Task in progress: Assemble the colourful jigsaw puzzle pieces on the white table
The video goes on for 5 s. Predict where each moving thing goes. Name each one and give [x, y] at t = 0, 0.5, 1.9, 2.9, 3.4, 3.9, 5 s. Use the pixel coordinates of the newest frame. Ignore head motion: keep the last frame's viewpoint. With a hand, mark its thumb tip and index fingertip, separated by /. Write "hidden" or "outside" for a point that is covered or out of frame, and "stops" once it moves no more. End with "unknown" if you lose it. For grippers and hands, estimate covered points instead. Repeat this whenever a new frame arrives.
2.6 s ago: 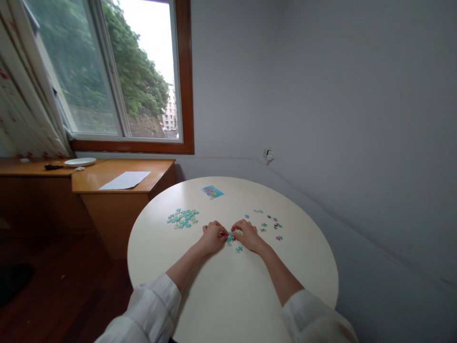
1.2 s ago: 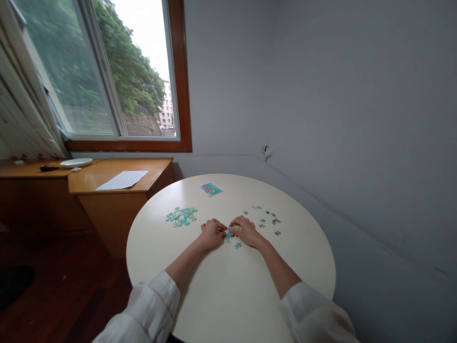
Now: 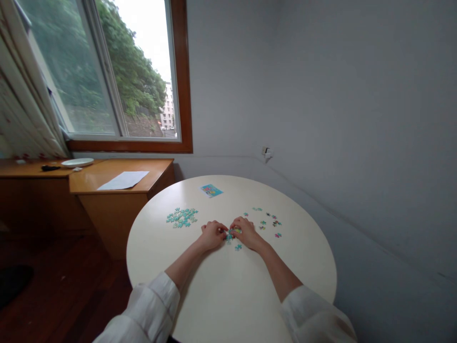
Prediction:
right hand: [232, 232]/[230, 231] [232, 233]/[230, 233] [233, 229]/[231, 230] [233, 225]/[228, 226] [233, 226]/[228, 223] [233, 225]/[226, 223] [231, 225]/[224, 223]

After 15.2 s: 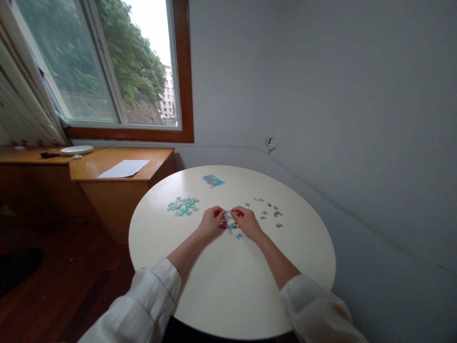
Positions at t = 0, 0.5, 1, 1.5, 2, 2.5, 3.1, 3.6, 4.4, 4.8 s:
right hand: [231, 213]/[230, 215] [231, 213]/[229, 214] [231, 213]/[229, 215] [230, 214]/[228, 215] [231, 213]/[229, 215] [231, 213]/[229, 215] [233, 212]/[231, 213] [235, 225]/[234, 225] [241, 239]/[239, 234] [241, 238]/[239, 234]

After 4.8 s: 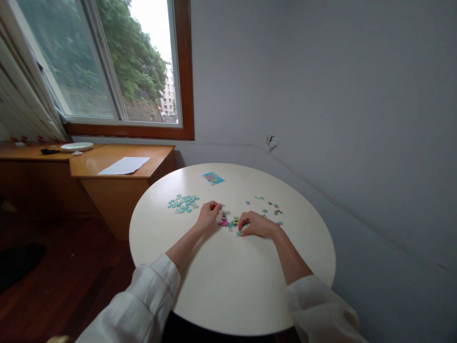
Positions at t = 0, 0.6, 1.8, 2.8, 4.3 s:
teal jigsaw piece: [239, 233] [240, 234] [237, 208] [240, 207] [232, 209]
left hand: [223, 204]/[219, 212] [222, 204]/[220, 212] [223, 207]/[222, 210] [226, 208]/[221, 208] [229, 212]/[227, 207]
right hand: [241, 235]/[239, 231] [241, 236]/[240, 232] [236, 212]/[236, 210] [238, 204]/[240, 206] [234, 213]/[230, 206]

